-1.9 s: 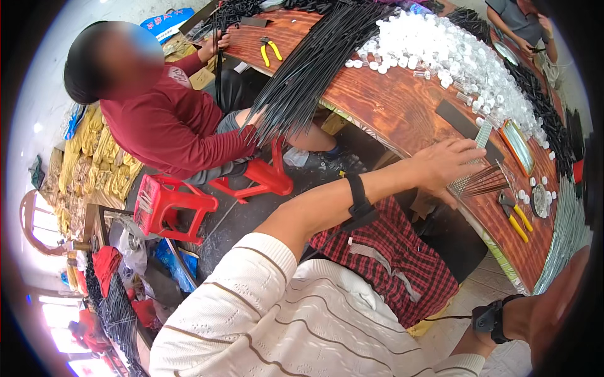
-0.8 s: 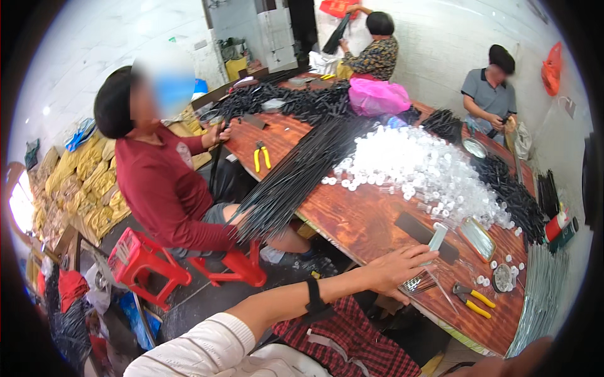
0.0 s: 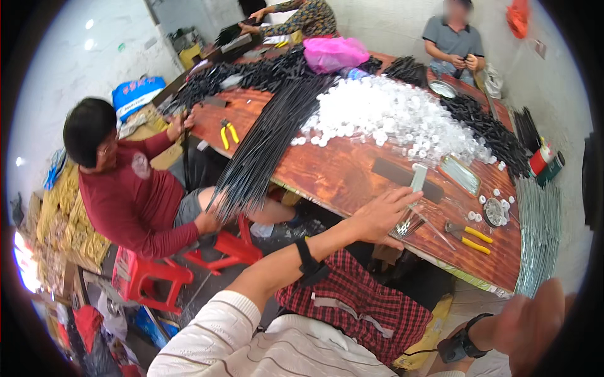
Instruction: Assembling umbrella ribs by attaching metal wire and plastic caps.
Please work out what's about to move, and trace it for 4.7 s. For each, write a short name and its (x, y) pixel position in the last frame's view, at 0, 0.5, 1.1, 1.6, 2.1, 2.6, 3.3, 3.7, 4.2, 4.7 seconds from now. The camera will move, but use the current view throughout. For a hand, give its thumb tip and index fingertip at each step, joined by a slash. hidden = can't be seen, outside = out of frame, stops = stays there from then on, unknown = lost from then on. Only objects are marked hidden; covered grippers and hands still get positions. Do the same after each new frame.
thin metal tie wire: (434, 232) hidden hidden hidden hidden hidden hidden hidden (424, 230) (447, 219)
left hand: (399, 246)/(423, 205) (402, 250)/(423, 208) (403, 252)/(426, 209) (401, 251)/(424, 208) (401, 246)/(425, 209) (404, 250)/(426, 208) (393, 236)/(422, 215) (397, 230)/(424, 210) (400, 209)/(425, 196) (415, 188)/(429, 184)

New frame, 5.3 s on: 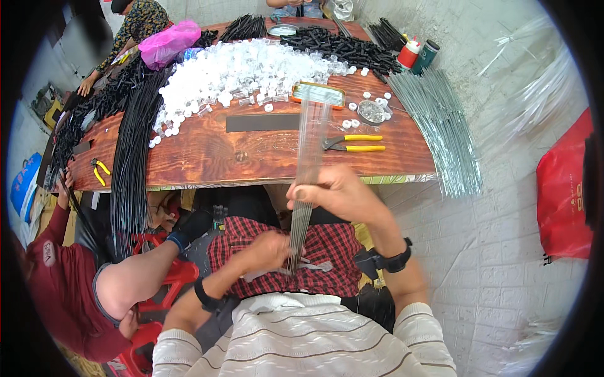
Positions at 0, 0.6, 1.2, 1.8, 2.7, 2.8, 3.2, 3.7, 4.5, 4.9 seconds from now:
bundle of metal umbrella ribs: (307, 179) (313, 192) (301, 187) (305, 184) (311, 200) (307, 201) (285, 202) (310, 215) (308, 193) (288, 181)
left hand: (295, 250)/(299, 249) (296, 265)/(302, 259) (304, 263)/(306, 255) (306, 264)/(307, 258) (306, 274)/(308, 268) (305, 276)/(307, 270) (300, 278)/(299, 273) (308, 281)/(306, 274) (305, 273)/(304, 268) (304, 262)/(304, 257)
right hand: (299, 193)/(294, 197) (296, 187)/(296, 190) (281, 184)/(283, 189) (287, 196)/(287, 199) (296, 221)/(282, 227) (291, 223)/(277, 231) (269, 231)/(261, 241) (295, 234)/(285, 246) (295, 213)/(284, 229) (288, 191)/(277, 209)

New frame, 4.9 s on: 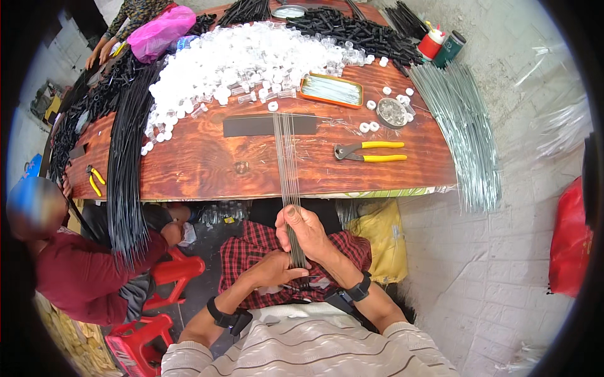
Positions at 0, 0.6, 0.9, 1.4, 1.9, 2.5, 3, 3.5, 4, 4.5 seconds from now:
bundle of metal umbrella ribs: (291, 191) (281, 197) (273, 205) (272, 206) (268, 206) (277, 203) (296, 197) (298, 196) (292, 193) (288, 200)
thin metal tie wire: (278, 115) (284, 120) (268, 126) (263, 127) (254, 132) (250, 123) (282, 119) (282, 118) (282, 118) (280, 134)
left hand: (308, 275)/(308, 267) (250, 202)/(254, 202) (221, 130)/(233, 125) (221, 123)/(232, 129) (219, 132)/(232, 125) (271, 141)/(286, 118) (285, 131)/(302, 120) (211, 127)/(213, 118) (226, 100)/(223, 93) (217, 111)/(219, 104)
right hand: (290, 209)/(279, 226) (283, 217)/(272, 236) (277, 228)/(267, 246) (276, 227)/(265, 245) (275, 231)/(264, 248) (284, 223)/(267, 245) (296, 211)/(286, 234) (299, 209)/(288, 233) (294, 211)/(285, 235) (290, 221)/(282, 242)

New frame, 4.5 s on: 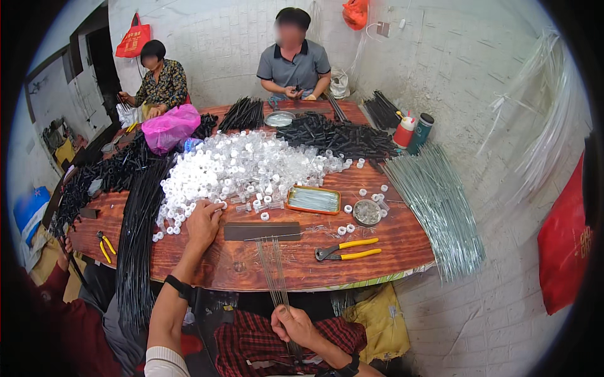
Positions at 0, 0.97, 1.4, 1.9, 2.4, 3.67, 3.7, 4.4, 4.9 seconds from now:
bundle of metal umbrella ribs: (278, 290) (271, 297) (270, 299) (272, 294) (266, 296) (264, 305) (264, 304) (256, 310) (254, 302)
thin metal tie wire: (271, 238) (261, 238) (262, 238) (259, 232) (254, 233) (254, 243) (255, 242) (240, 249) (236, 239)
white plastic cap: hidden (223, 245) (235, 273) (244, 285) (239, 284) (226, 265) (226, 265) (201, 240) (209, 239)
left hand: (219, 212)/(220, 206) (224, 246)/(221, 237) (233, 275)/(235, 265) (239, 288)/(246, 275) (231, 287)/(239, 274) (218, 270)/(224, 257) (217, 269)/(224, 256) (191, 251)/(198, 226) (196, 248)/(204, 224)
right hand: (280, 306)/(274, 323) (274, 310)/(269, 327) (273, 312)/(268, 329) (272, 309)/(272, 326) (268, 308)/(269, 324) (265, 319)/(264, 334) (264, 319)/(264, 335) (258, 324)/(260, 341) (260, 319)/(258, 335)

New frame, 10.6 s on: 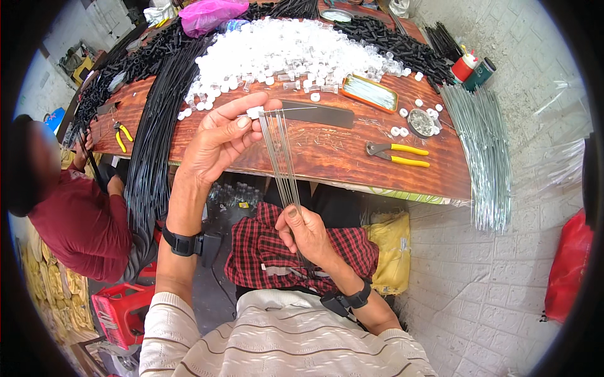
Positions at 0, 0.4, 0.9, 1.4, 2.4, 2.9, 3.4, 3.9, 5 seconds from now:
left hand: (246, 119)/(260, 94) (241, 121)/(257, 98) (250, 116)/(260, 100) (252, 115)/(266, 99) (250, 113)/(262, 96) (255, 110)/(265, 94) (254, 115)/(262, 93) (252, 117)/(267, 102) (246, 120)/(257, 105)
right hand: (292, 208)/(280, 228) (290, 207)/(279, 228) (291, 206)/(276, 224) (292, 208)/(276, 223) (291, 208)/(275, 221) (292, 203)/(276, 216) (293, 204)/(275, 225) stops

